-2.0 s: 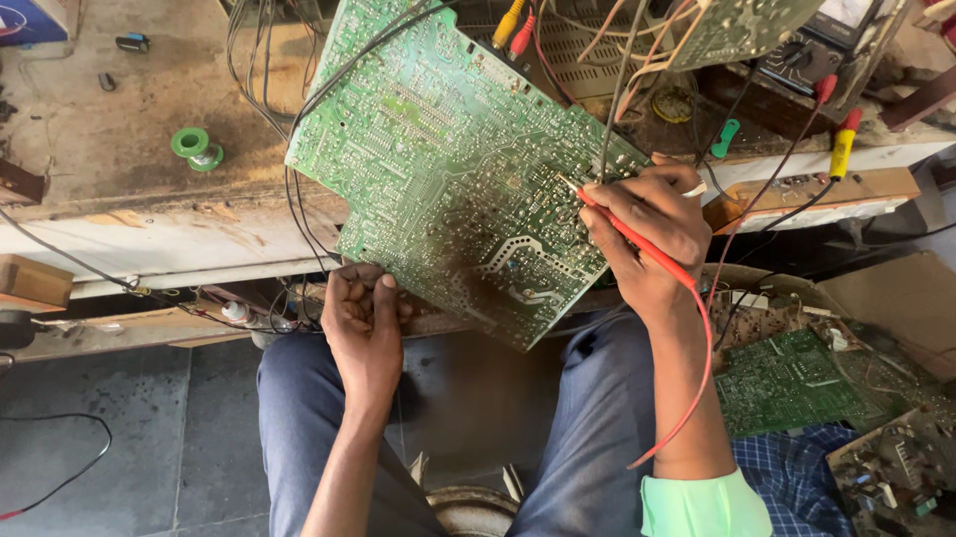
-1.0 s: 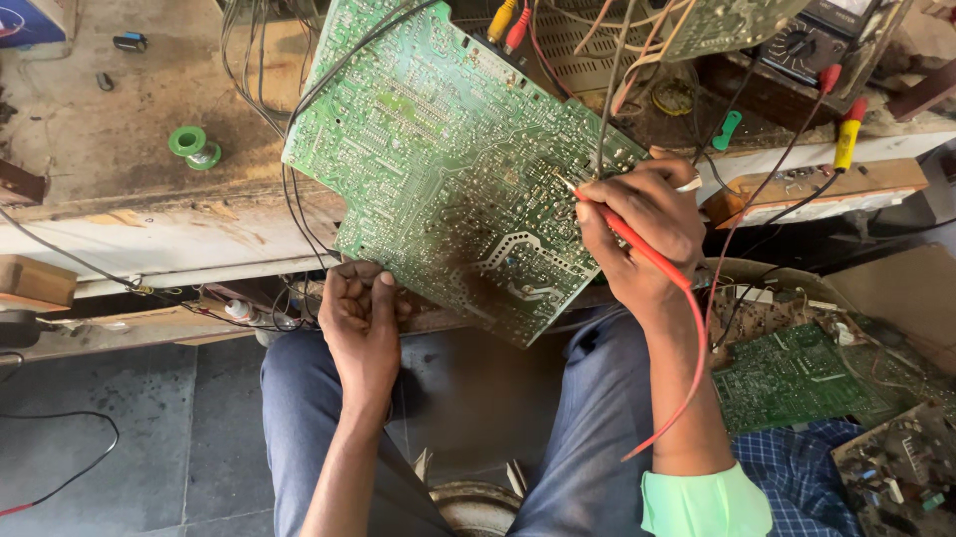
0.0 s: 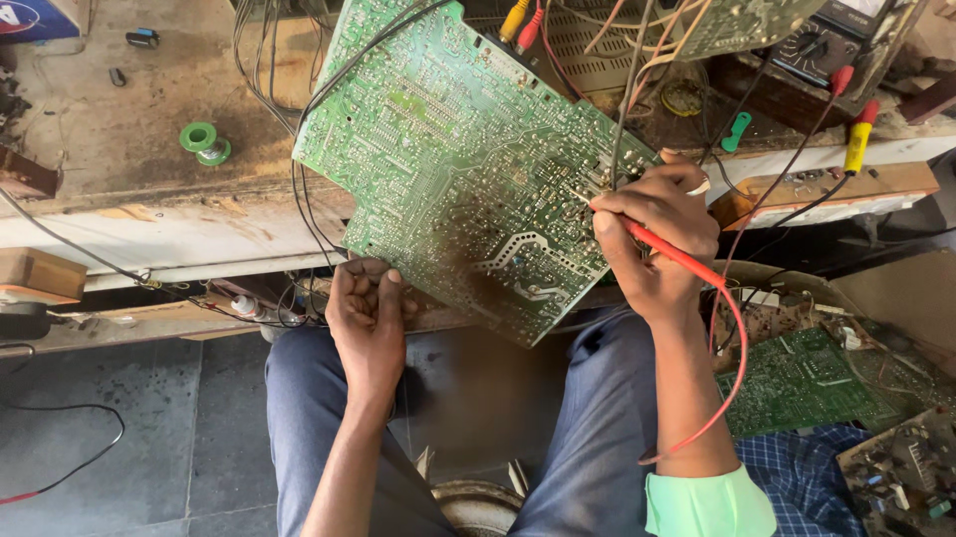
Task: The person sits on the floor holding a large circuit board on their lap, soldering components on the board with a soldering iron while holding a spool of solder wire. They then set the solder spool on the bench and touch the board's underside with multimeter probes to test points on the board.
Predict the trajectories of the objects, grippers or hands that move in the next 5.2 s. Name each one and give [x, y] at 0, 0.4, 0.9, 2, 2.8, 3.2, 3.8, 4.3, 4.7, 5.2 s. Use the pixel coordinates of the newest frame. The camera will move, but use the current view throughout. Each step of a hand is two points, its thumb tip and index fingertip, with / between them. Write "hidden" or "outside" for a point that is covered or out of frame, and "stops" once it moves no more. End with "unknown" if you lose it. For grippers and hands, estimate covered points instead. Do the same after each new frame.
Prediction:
red multimeter probe with lead: [665, 248] [650, 251] [676, 188] [667, 169] [688, 182] [667, 206] [660, 241] stops
right hand: [598, 211]/[599, 201] [585, 212]/[588, 200] [595, 174]/[604, 174] [594, 162]/[614, 175] [603, 168]/[616, 177] [587, 190]/[594, 187] [578, 209]/[587, 196] [575, 210]/[581, 200] [576, 211]/[582, 202] [579, 218]/[586, 204]

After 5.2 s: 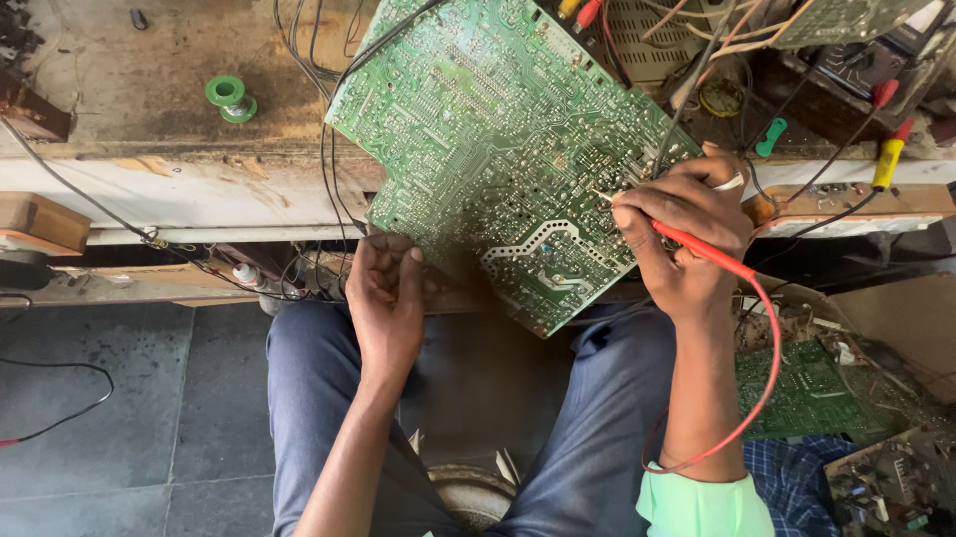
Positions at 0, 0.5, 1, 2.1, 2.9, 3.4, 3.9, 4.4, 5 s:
red multimeter probe with lead: [692, 243] [687, 246] [680, 246] [672, 246] [668, 247] [679, 246] [680, 241] [678, 241] [665, 248]
right hand: [615, 209]/[623, 196] [606, 209]/[615, 197] [598, 210]/[608, 195] [603, 207]/[612, 193] [597, 209]/[606, 197] [601, 206]/[608, 196] [607, 200]/[614, 189] [612, 193]/[618, 181] [593, 208]/[605, 190]

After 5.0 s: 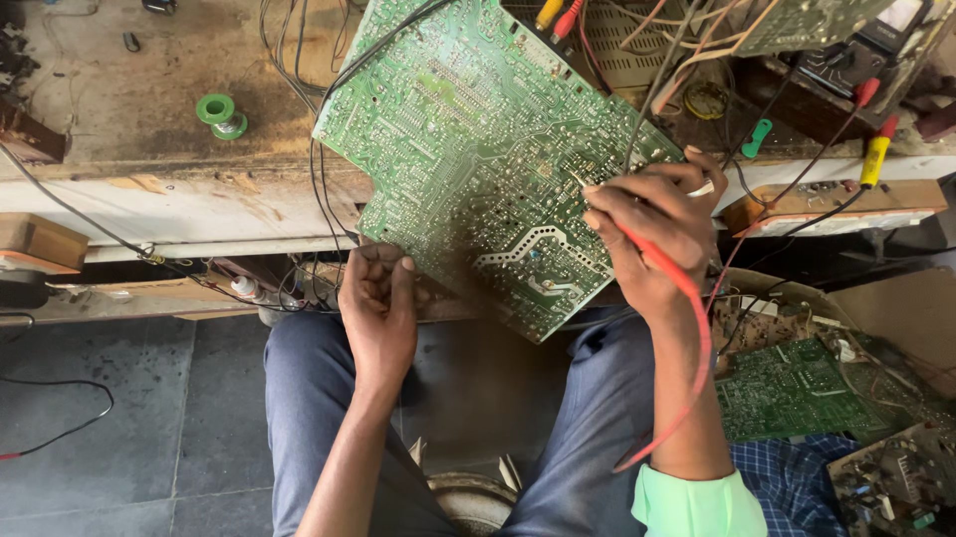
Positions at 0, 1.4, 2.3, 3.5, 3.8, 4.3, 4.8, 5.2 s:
red multimeter probe with lead: [651, 251] [658, 242] [656, 238] [681, 246] [685, 245] [676, 246] [687, 251] [674, 248]
right hand: [580, 213]/[591, 195] [588, 195]/[599, 178] [588, 194]/[597, 179] [612, 198]/[616, 187] [613, 198]/[619, 186] [614, 195]/[619, 180] [622, 202]/[624, 192] [612, 203]/[617, 189]

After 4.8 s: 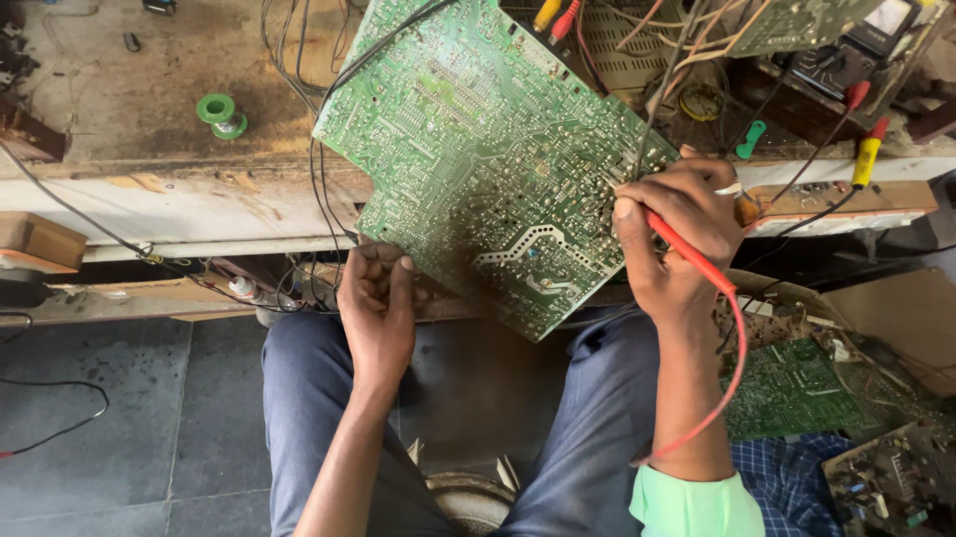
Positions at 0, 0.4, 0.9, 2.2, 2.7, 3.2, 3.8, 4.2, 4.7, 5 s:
red multimeter probe with lead: [683, 248] [670, 245] [673, 250] [670, 251] [670, 251] [684, 259] [672, 344] [656, 338] [629, 409] hidden
left hand: [407, 260]/[400, 256] [407, 261]/[400, 255] [408, 260]/[401, 257] [407, 261]/[400, 256] [407, 261]/[400, 257] [404, 262]/[397, 257] [408, 273]/[398, 268] [411, 277]/[399, 271] [387, 329]/[373, 328] [442, 379]/[435, 368]
right hand: [619, 199]/[621, 190] [609, 201]/[614, 187] [603, 214]/[605, 201] [597, 210]/[601, 199] [596, 213]/[601, 201] [608, 211]/[616, 200] [630, 307]/[635, 286] [619, 304]/[626, 285] [578, 390]/[578, 375] [560, 450]/[548, 427]

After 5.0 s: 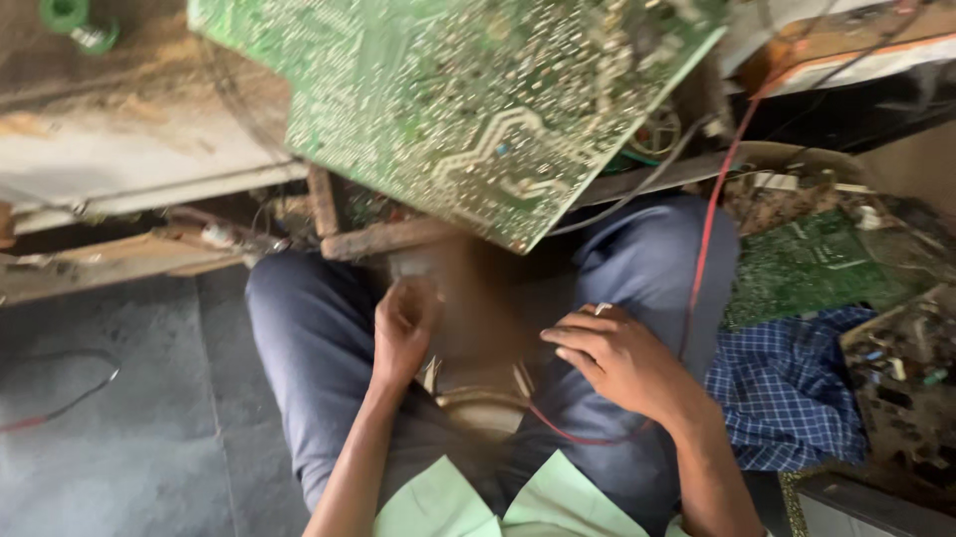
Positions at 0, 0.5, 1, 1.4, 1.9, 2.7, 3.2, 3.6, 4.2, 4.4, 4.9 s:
black power cord with plug: hidden [721, 370] [721, 352] [693, 392] [678, 400] [807, 387] [763, 422] [795, 422] outside outside [802, 163]
left hand: [440, 296]/[432, 286] [503, 352]/[502, 339] [509, 359]/[511, 349] [498, 361]/[506, 347] [490, 362]/[496, 349] [736, 472]/[737, 352] [758, 489]/[774, 464] outside outside outside [650, 455]/[671, 446]
right hand: [566, 351]/[552, 332] [783, 296]/[784, 289] [721, 384]/[719, 381] [651, 422]/[663, 421] [636, 400]/[637, 416] [887, 425]/[875, 431] [749, 432]/[707, 429] [809, 315]/[784, 302] outside outside [814, 88]/[828, 70]

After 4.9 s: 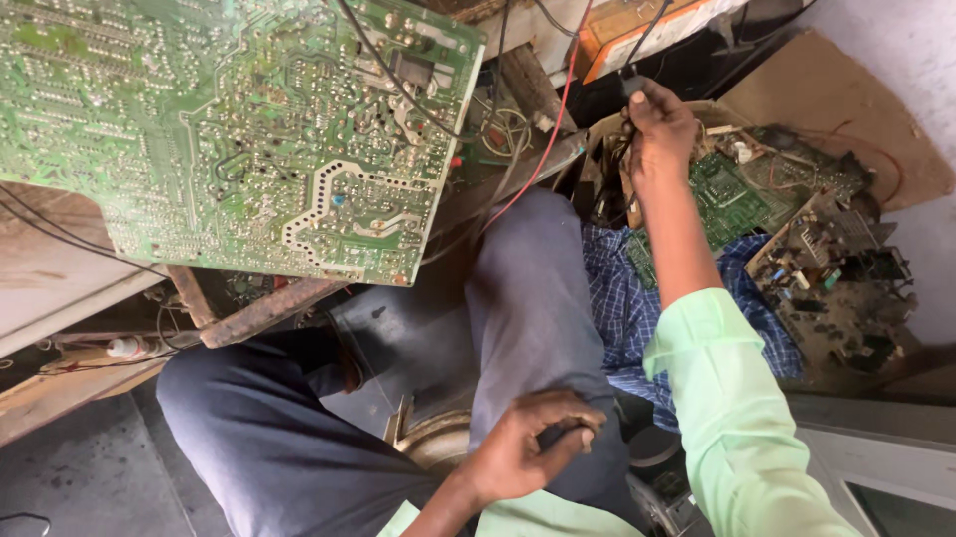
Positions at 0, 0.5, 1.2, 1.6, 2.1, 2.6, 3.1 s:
black power cord with plug: [627, 134] [614, 127] [612, 128] [612, 141] [604, 123] stops
left hand: [587, 438]/[602, 422] [590, 436]/[605, 418] [590, 429]/[604, 417] [586, 411]/[599, 398] [554, 392]/[569, 371] [522, 365]/[532, 341] [531, 363]/[539, 341]
right hand: [625, 63]/[633, 45] [620, 59]/[616, 53] [620, 53]/[636, 38] [621, 45]/[636, 37] [650, 103]/[664, 90] [608, 172]/[618, 165] [579, 186]/[586, 180]

